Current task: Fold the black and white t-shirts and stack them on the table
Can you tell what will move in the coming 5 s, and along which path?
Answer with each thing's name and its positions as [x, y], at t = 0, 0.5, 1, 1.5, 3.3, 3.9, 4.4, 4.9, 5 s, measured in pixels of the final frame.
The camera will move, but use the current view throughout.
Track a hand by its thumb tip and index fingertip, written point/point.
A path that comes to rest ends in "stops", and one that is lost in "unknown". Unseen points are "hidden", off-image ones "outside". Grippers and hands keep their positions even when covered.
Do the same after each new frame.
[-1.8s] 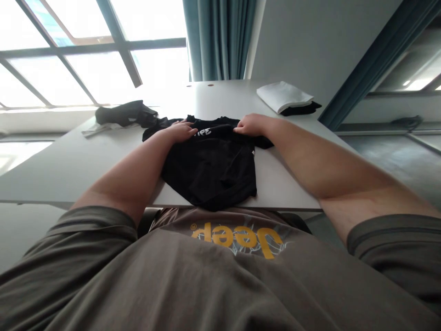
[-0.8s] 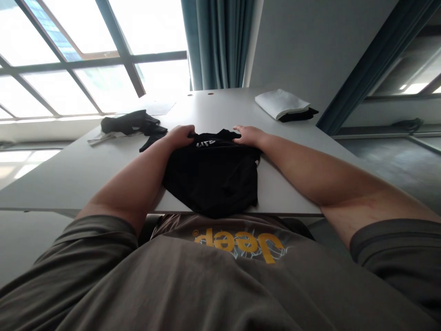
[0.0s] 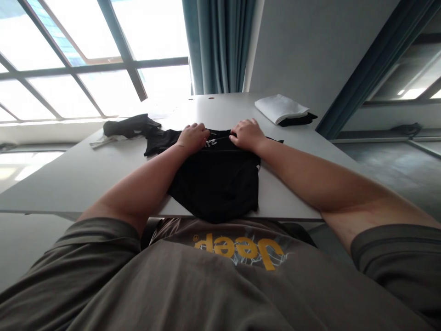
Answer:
left hand: [207, 142]/[210, 136] [199, 141]/[194, 136] [197, 142]/[195, 135] [203, 144]/[205, 138] [174, 141]/[170, 143] [178, 141]/[177, 137] [182, 143]/[180, 140] [182, 139]/[181, 131] [184, 144]/[184, 131]
right hand: [229, 138]/[232, 135] [226, 147]/[226, 142] [248, 142]/[254, 140] [220, 150]/[217, 144] [245, 139]/[245, 133] stops

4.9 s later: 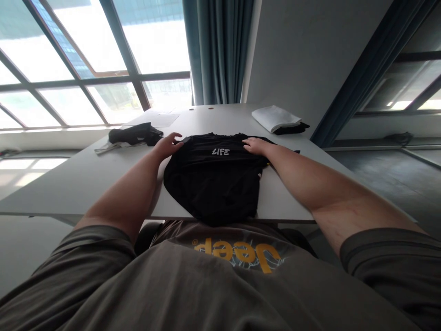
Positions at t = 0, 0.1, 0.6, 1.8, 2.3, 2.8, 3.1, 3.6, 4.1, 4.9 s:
left hand: [182, 146]/[181, 138] [184, 150]/[185, 139] [175, 142]/[174, 144] [208, 159]/[211, 154] [207, 157]/[210, 150] [209, 159]/[214, 150] stops
right hand: [241, 147]/[241, 141] [240, 147]/[241, 140] [241, 147]/[242, 141] [242, 147]/[242, 141] [241, 147]/[241, 142] [225, 155]/[221, 151] [230, 152]/[229, 152] [228, 153]/[225, 151] [225, 154]/[226, 156] [227, 154]/[223, 155]

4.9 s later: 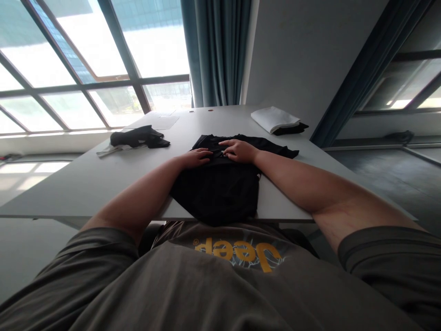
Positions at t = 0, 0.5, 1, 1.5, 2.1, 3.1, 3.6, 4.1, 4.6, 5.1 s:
left hand: [209, 161]/[212, 154] [214, 161]/[219, 159] [209, 160]/[212, 152] [212, 162]/[215, 150] [211, 159]/[213, 152] [193, 151]/[194, 147] stops
right hand: [227, 155]/[223, 157] [225, 157]/[221, 158] [225, 157]/[220, 154] [226, 158]/[220, 155] [224, 159]/[219, 152] [238, 150]/[240, 143] [260, 147]/[266, 145] [251, 148]/[254, 150] [260, 138]/[260, 141] [248, 149]/[247, 145]

